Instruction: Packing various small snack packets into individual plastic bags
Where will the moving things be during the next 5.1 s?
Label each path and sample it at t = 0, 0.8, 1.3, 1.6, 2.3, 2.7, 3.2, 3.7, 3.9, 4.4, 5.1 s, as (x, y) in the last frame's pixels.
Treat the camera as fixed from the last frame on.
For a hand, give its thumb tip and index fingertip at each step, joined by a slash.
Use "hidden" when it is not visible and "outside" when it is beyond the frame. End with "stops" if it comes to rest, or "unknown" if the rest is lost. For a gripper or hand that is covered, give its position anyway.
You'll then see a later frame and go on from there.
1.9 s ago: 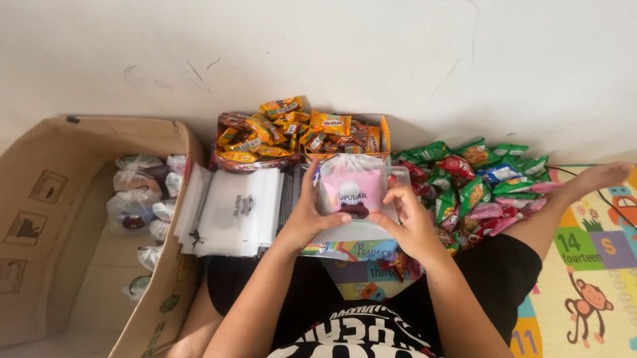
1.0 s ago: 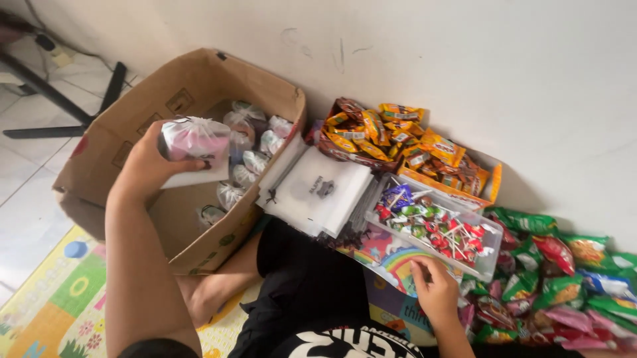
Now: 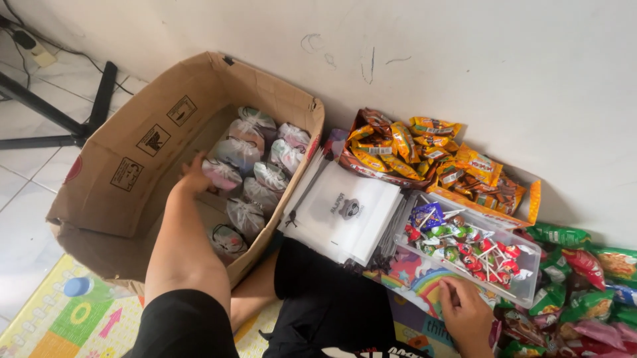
filled drawstring bag with pink snack: (221, 176) (225, 180) (232, 183) stops
green Garuda Rosta packet: (587, 306) (587, 306) (587, 306) (587, 306) (606, 301) (604, 304) (537, 279) (494, 251) (501, 251) (528, 233) (528, 234)
left hand: (215, 186)/(202, 151) (237, 192)/(224, 183) (195, 157)/(182, 154) (295, 110)/(286, 74) (487, 279)/(510, 275) (476, 278)/(495, 273) (512, 266)/(518, 240) (487, 271)/(482, 218) (490, 266)/(491, 218) (502, 279)/(512, 249) (503, 277)/(515, 248)
right hand: (443, 284)/(442, 280) (443, 280)/(441, 279) (447, 284)/(444, 280) (472, 300)/(466, 293) (583, 306)/(630, 306) (592, 304)/(631, 309) (541, 296)/(543, 288) (496, 273)/(526, 251) (501, 267)/(530, 249) (521, 243)/(553, 230) (557, 317)/(564, 314)

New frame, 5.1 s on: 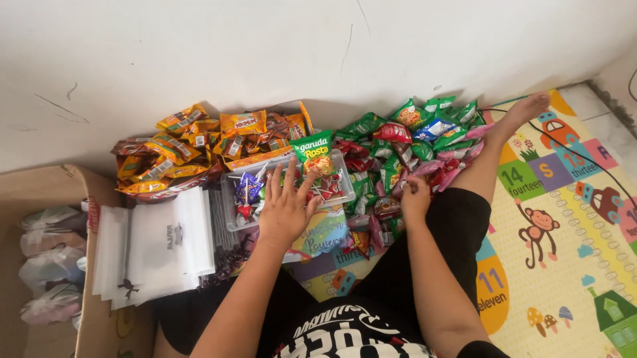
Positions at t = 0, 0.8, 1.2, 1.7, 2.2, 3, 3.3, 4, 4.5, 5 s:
pink Hello Panda packet: (402, 184) (403, 171) (327, 186) (299, 208) (314, 178) (299, 187) stops
small orange snack packet: (244, 123) (244, 123) (244, 123) (244, 123) (244, 123) (244, 123) (254, 123) (298, 208) (323, 194) (310, 202)
left hand: (321, 197)/(316, 168) (320, 198)/(316, 167) (347, 204)/(330, 171) (326, 214)/(314, 189) (303, 205)/(281, 178) (243, 172)/(224, 145) (249, 141)/(248, 115) (316, 210)/(297, 183) (201, 223)/(181, 210) (211, 227)/(187, 217)
right hand: (405, 184)/(408, 179) (404, 177)/(407, 167) (359, 185)/(348, 162) (322, 205)/(322, 190) (329, 174)/(338, 165) (346, 180)/(358, 163) (359, 184)/(367, 168) (314, 210)/(316, 195) (334, 192)/(341, 170) (335, 195)/(339, 178)

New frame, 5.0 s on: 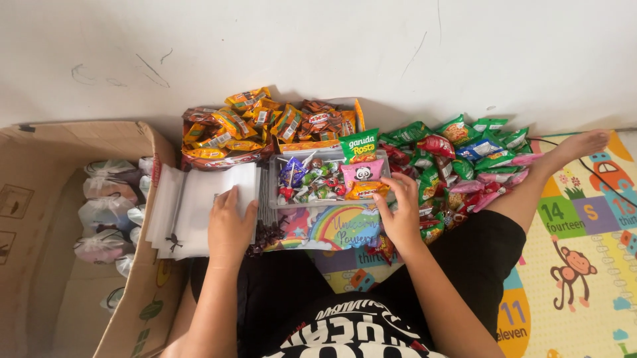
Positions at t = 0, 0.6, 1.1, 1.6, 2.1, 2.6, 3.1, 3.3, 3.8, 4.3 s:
frosted drawstring bag with bear print: (214, 204) (217, 205) (221, 201) (244, 196) (307, 195) (321, 190) (319, 184) (322, 183) (333, 191) (322, 189)
left hand: (254, 201)/(233, 189) (248, 198)/(247, 190) (254, 202)/(241, 207) (217, 196)/(223, 201) (242, 187)/(243, 191) (340, 202)/(329, 197) (346, 200)/(331, 198) (341, 198)/(332, 201) (313, 195)/(308, 196) (312, 193)/(320, 187)
right hand: (375, 194)/(382, 178) (380, 194)/(385, 179) (382, 194)/(385, 180) (379, 194)/(379, 184) (355, 202)/(352, 198) (337, 205)/(337, 207) (339, 203)/(337, 194) (333, 210)/(336, 195) (357, 185)/(359, 176) (365, 149)/(357, 126)

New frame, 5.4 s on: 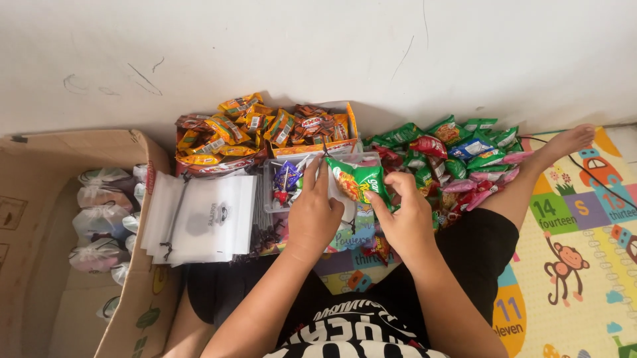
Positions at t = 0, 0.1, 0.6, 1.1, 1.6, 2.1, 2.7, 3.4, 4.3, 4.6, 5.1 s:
green Garuda Rosta packet: (358, 182) (359, 188) (336, 181) (318, 177) (336, 193) (332, 201) (331, 198) (293, 140) (313, 150) (315, 152) (321, 151)
pink Hello Panda packet: (352, 170) (352, 170) (352, 170) (352, 170) (352, 170) (352, 170) (352, 170) (354, 171) (383, 135) (346, 157) (347, 165)
frosted drawstring bag with bear print: (336, 194) (336, 194) (321, 184) (330, 187) (345, 201) (347, 204) (352, 206) (310, 148) (328, 159) (328, 160) (337, 166)
left hand: (333, 206)/(325, 162) (330, 206)/(321, 161) (353, 215)/(368, 180) (372, 235)/(391, 203) (289, 169)/(276, 152) (299, 180)/(299, 177) (335, 228)/(320, 190) (300, 157)/(296, 148) (324, 169)/(314, 152) (323, 168)/(312, 154) (333, 186)/(318, 153)
right hand: (368, 192)/(389, 182) (366, 196)/(385, 182) (360, 201)/(351, 194) (345, 195)/(339, 192) (365, 200)/(355, 200) (368, 200)/(361, 195) (374, 207)/(362, 202) (355, 180)/(364, 156) (398, 145)/(394, 139) (359, 170)/(370, 152) (374, 163)/(386, 163)

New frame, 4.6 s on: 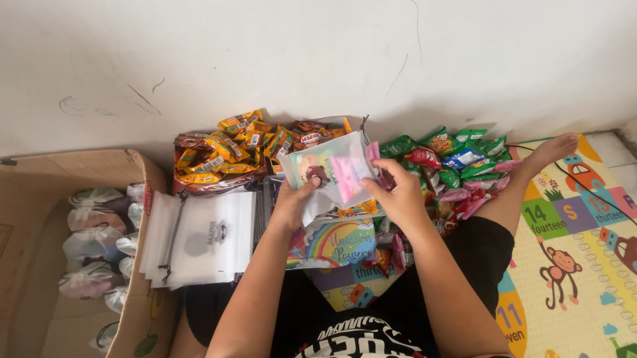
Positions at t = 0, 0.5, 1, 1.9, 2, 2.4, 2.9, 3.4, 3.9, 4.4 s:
green Garuda Rosta packet: (316, 167) (322, 167) (328, 169) (329, 155) (329, 154) (325, 161) (314, 168) (292, 160) (299, 160) (314, 168)
pink Hello Panda packet: (354, 174) (355, 182) (345, 189) (345, 179) (342, 179) (331, 188) (325, 192) (313, 188) (316, 190) (323, 199)
small orange snack packet: (356, 209) (356, 209) (356, 209) (356, 209) (356, 209) (355, 207) (354, 205) (352, 204) (393, 159) (354, 182)
frosted drawstring bag with bear print: (329, 175) (338, 180) (342, 183) (346, 177) (345, 177) (341, 181) (333, 181) (318, 166) (322, 169) (332, 183)
left hand: (324, 182)/(312, 169) (335, 200)/(318, 168) (338, 200)/(324, 170) (337, 213)/(317, 159) (337, 211)/(319, 156) (335, 200)/(324, 169) (329, 191)/(320, 173) (304, 175)/(299, 166) (307, 178)/(304, 168) (320, 195)/(314, 177)
right hand: (361, 184)/(371, 167) (374, 177)/(386, 176) (361, 189)/(366, 170) (359, 182)/(370, 170) (361, 185)/(370, 173) (355, 183)/(363, 176) (352, 190)/(355, 179) (361, 202)/(364, 187) (395, 164)/(402, 148) (375, 187)/(368, 167)

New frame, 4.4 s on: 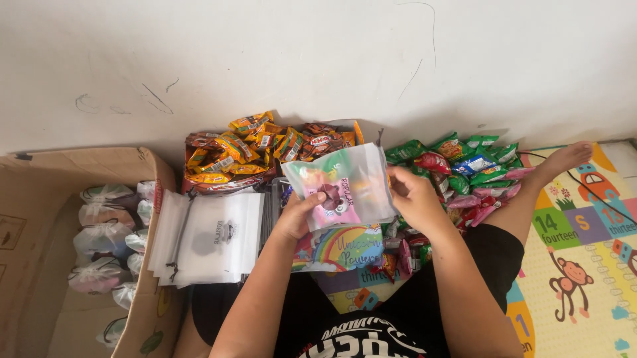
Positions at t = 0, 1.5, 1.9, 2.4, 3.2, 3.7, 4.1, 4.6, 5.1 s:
green Garuda Rosta packet: (322, 171) (302, 169) (329, 178) hidden hidden hidden hidden hidden (338, 206)
pink Hello Panda packet: (331, 203) (328, 190) (357, 195) (346, 207) hidden hidden hidden hidden (362, 217)
frosted drawstring bag with bear print: (340, 186) (331, 165) (359, 175) (345, 193) (354, 201) (353, 199) (352, 198) (348, 201) (354, 207)
left hand: (328, 198)/(322, 180) (328, 185)/(315, 170) (341, 205)/(331, 184) (347, 217)/(330, 189) (334, 194)/(336, 185) (288, 181)/(291, 192) (269, 180)/(274, 188) (305, 190)/(279, 169) (361, 232)/(343, 193)
right hand: (384, 192)/(377, 172) (371, 181)/(400, 155) (349, 200)/(359, 173) (339, 219)/(344, 188) (388, 183)/(365, 175) (450, 177)/(410, 161) (465, 162)/(434, 154) (356, 197)/(355, 181) (361, 189)/(362, 183)

